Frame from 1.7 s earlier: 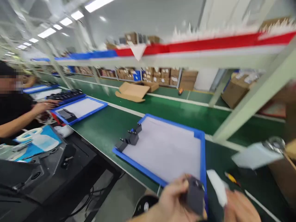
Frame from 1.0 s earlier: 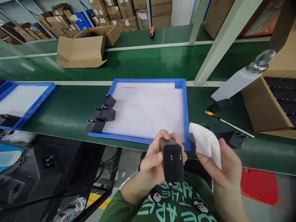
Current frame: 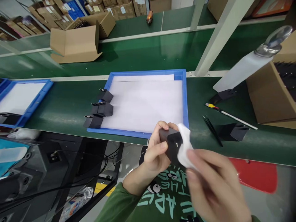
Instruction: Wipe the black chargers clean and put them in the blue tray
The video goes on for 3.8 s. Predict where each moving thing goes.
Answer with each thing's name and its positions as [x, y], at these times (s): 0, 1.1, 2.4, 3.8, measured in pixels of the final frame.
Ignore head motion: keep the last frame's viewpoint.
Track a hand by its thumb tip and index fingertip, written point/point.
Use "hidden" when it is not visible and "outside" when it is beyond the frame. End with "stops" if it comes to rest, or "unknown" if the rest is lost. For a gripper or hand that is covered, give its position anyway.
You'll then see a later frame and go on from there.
black charger: [173, 147] [170, 147] [177, 152] [165, 159]
white wiping cloth: [185, 147] [213, 134] [197, 124] [197, 124]
left hand: [168, 142]/[166, 132] [163, 139]/[165, 132] [165, 139]/[177, 139] [156, 145]/[172, 135]
right hand: [186, 169]/[182, 151] [215, 135]/[211, 124] [175, 172]/[186, 132] [165, 168]/[169, 140]

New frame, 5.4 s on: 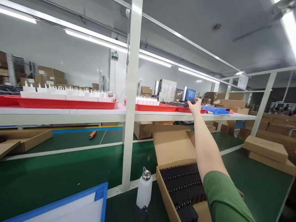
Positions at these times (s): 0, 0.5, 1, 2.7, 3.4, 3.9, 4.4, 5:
right hand: [189, 100]/[192, 99] [185, 101]/[191, 99] [181, 105]/[189, 102] unknown

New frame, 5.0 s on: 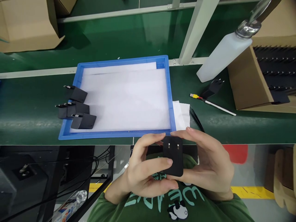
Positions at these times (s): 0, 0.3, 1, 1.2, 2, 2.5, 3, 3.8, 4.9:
black charger: [173, 156] [174, 159] [167, 158] [160, 154] [156, 155] [159, 159] [165, 161] [164, 158] [151, 134]
left hand: [177, 189]/[170, 163] [183, 201]/[171, 161] [177, 191]/[158, 135] [171, 189]/[148, 132] [166, 185]/[139, 139] [172, 198]/[148, 138] [184, 219]/[158, 138] [177, 191]/[160, 136] [163, 151]/[151, 121]
right hand: [167, 171]/[190, 128] [169, 183]/[188, 132] [167, 167]/[179, 142] [165, 160]/[170, 147] [154, 166]/[165, 147] [157, 169]/[169, 148] [156, 175]/[175, 148] [165, 170]/[172, 143] [183, 131]/[181, 118]

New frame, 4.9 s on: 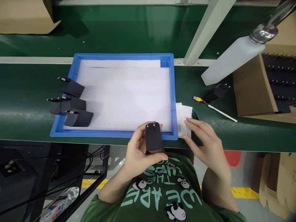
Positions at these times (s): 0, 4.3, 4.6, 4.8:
black charger: [154, 138] [160, 155] [163, 149] [160, 136]
white wiping cloth: [185, 120] [249, 45] [275, 82] [168, 134]
left hand: [167, 158]/[155, 124] [167, 172]/[164, 141] [170, 159]/[166, 133] [161, 141]/[161, 123]
right hand: [185, 135]/[185, 122] [252, 46]/[257, 30] [216, 101]/[214, 83] [168, 144]/[169, 122]

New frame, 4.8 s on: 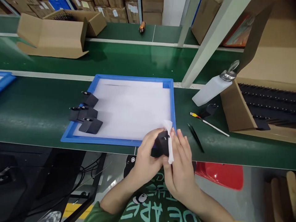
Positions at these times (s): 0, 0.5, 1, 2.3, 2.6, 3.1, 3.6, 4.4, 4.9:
black charger: [162, 143] [160, 143] [162, 141] [169, 157] [168, 149] [168, 153] [156, 141] [165, 150] [160, 133]
white wiping cloth: [169, 141] [170, 150] [168, 154] [205, 144] [172, 167] [183, 155] [165, 149] [178, 151] [164, 148]
left hand: [163, 148]/[164, 131] [164, 144]/[164, 131] [163, 144]/[164, 131] [176, 171]/[170, 139] [170, 158]/[170, 136] [178, 174]/[169, 137] [155, 141]/[162, 136] [166, 147]/[168, 136] [158, 139]/[178, 145]
right hand: [170, 150]/[171, 130] [168, 156]/[168, 137] [170, 161]/[166, 147] [218, 149]/[208, 134] [174, 187]/[172, 159] [190, 164]/[174, 142] [165, 174]/[158, 152] [172, 164]/[176, 135] [168, 162]/[155, 160]

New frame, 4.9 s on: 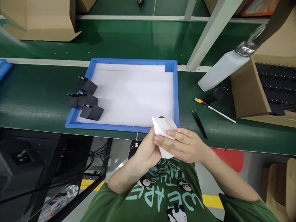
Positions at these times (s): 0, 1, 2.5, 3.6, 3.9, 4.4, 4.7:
black charger: [161, 118] [162, 135] [173, 149] [169, 143] [160, 138] [161, 132] [163, 131]
white wiping cloth: [165, 133] [193, 134] [183, 146] [225, 138] [232, 136] [229, 137] [228, 138]
left hand: [158, 123]/[180, 130] [172, 158]/[161, 120] [181, 171]/[170, 126] [179, 161]/[164, 125] [173, 157]/[155, 121] [156, 127]/[168, 125] [161, 135]/[169, 123]
right hand: [169, 146]/[156, 144] [212, 127]/[195, 121] [179, 158]/[185, 135] unknown

